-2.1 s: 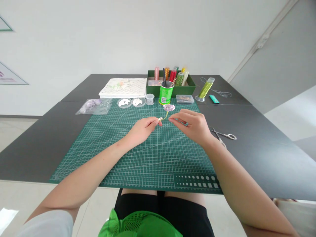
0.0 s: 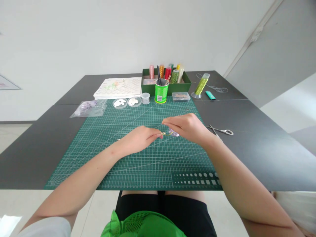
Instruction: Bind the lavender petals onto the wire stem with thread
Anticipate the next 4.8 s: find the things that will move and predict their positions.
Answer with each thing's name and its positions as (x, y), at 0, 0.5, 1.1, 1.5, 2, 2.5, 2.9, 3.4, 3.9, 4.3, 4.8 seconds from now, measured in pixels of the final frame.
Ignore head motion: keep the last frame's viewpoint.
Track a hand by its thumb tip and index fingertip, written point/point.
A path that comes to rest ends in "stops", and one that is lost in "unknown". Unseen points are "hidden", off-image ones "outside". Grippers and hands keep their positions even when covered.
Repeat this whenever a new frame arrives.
lavender flower on wire stem: (173, 133) (189, 144) (171, 104) (169, 107) (176, 136) (185, 145) (184, 145) (184, 121) (166, 104) (169, 113) (180, 143)
left hand: (159, 135)/(162, 140) (167, 142)/(168, 152) (152, 115)/(157, 121) (153, 115)/(158, 120) (160, 135)/(162, 142) (165, 143)/(166, 151) (165, 143)/(166, 152) (161, 128)/(161, 136) (150, 114)/(154, 121) (154, 121)/(157, 129) (161, 141)/(164, 150)
right hand: (166, 123)/(163, 128) (165, 129)/(162, 132) (163, 123)/(156, 125) (165, 121)/(159, 123) (166, 123)/(164, 128) (162, 126)/(162, 128) (162, 127)/(161, 130) (162, 122)/(163, 127) (161, 123)/(157, 126) (164, 122)/(161, 126) (162, 126)/(161, 131)

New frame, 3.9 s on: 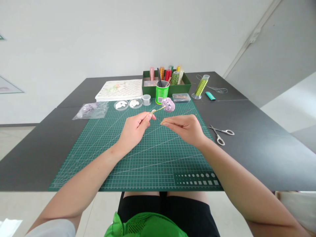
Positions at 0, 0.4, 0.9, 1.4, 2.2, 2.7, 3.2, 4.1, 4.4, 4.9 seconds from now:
lavender flower on wire stem: (167, 105) (171, 114) (182, 143) (183, 145) (173, 111) (169, 108) (178, 117) (176, 114) (171, 108) (168, 106)
left hand: (152, 115)/(155, 122) (156, 122)/(159, 130) (163, 142)/(166, 151) (164, 144)/(166, 153) (152, 119)/(156, 125) (153, 118)/(156, 123) (161, 125)/(163, 132) (160, 125)/(165, 131) (157, 122)/(161, 127) (154, 120)/(160, 122)
right hand: (163, 124)/(159, 127) (166, 123)/(163, 127) (164, 127)/(163, 131) (163, 127)/(162, 132) (162, 124)/(159, 129) (158, 126)/(155, 130) (164, 121)/(164, 118) (162, 123)/(158, 117) (152, 129)/(149, 126) (161, 125)/(158, 129)

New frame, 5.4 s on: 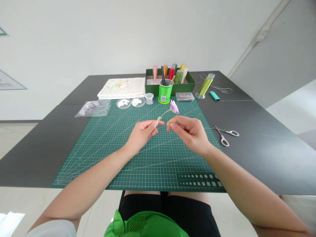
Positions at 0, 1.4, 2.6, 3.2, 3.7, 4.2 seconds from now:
lavender flower on wire stem: (174, 107) (183, 114) (183, 136) (198, 152) (189, 125) (180, 112)
left hand: (160, 121)/(163, 129) (159, 123)/(162, 132) (165, 132)/(161, 143) (172, 145)/(172, 154) (165, 131)/(164, 134) (161, 123)/(161, 124)
right hand: (169, 124)/(168, 133) (169, 122)/(165, 125) (177, 132)/(167, 132) (172, 126)/(165, 127) stops

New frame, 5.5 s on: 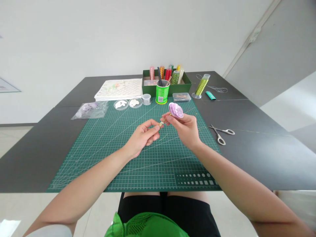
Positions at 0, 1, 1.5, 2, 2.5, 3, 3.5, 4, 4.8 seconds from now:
lavender flower on wire stem: (175, 111) (167, 119) (169, 117) (163, 113) (165, 114) (166, 115) (164, 113) (165, 111) (165, 110)
right hand: (165, 118)/(162, 119) (164, 121)/(172, 132) (159, 122)/(160, 125) (161, 119)/(160, 120) (162, 118)/(156, 117) (158, 121)/(160, 126) (158, 122)/(159, 126) (159, 120)/(158, 123) (160, 120)/(160, 122)

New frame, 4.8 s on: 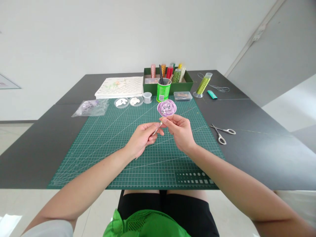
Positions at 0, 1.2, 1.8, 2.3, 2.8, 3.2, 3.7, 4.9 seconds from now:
lavender flower on wire stem: (166, 109) (170, 114) (169, 115) (161, 108) (180, 149) (186, 158) (179, 128) (177, 148)
left hand: (163, 122)/(163, 133) (165, 125)/(170, 130) (161, 123)/(165, 129) (152, 117)/(155, 123) (164, 141)/(160, 152) (167, 147)/(160, 159) (159, 124)/(160, 134) (163, 140)/(156, 151)
right hand: (161, 119)/(161, 120) (163, 118)/(171, 125) (162, 119)/(168, 124) (166, 124)/(161, 127) (168, 123)/(166, 127) (163, 122)/(162, 123) (162, 120)/(164, 125) (166, 127)/(164, 130)

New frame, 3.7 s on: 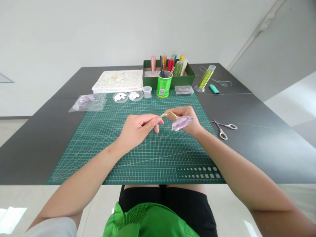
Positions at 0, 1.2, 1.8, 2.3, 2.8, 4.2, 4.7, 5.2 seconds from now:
lavender flower on wire stem: (181, 122) (178, 144) (187, 146) (159, 98) (160, 100) (183, 152) (185, 143) (176, 113)
left hand: (160, 118)/(161, 129) (164, 136)/(157, 147) (166, 133)/(163, 143) (152, 107)/(155, 113) (152, 110)/(152, 112) (168, 142)/(165, 145) (166, 135)/(165, 138) (159, 117)/(157, 121)
right hand: (163, 114)/(165, 121) (167, 122)/(165, 125) (168, 115)/(167, 120) (168, 115)/(164, 117) (168, 118)/(164, 121) (166, 118)/(163, 118) (164, 114)/(163, 116) (164, 115)/(165, 119)

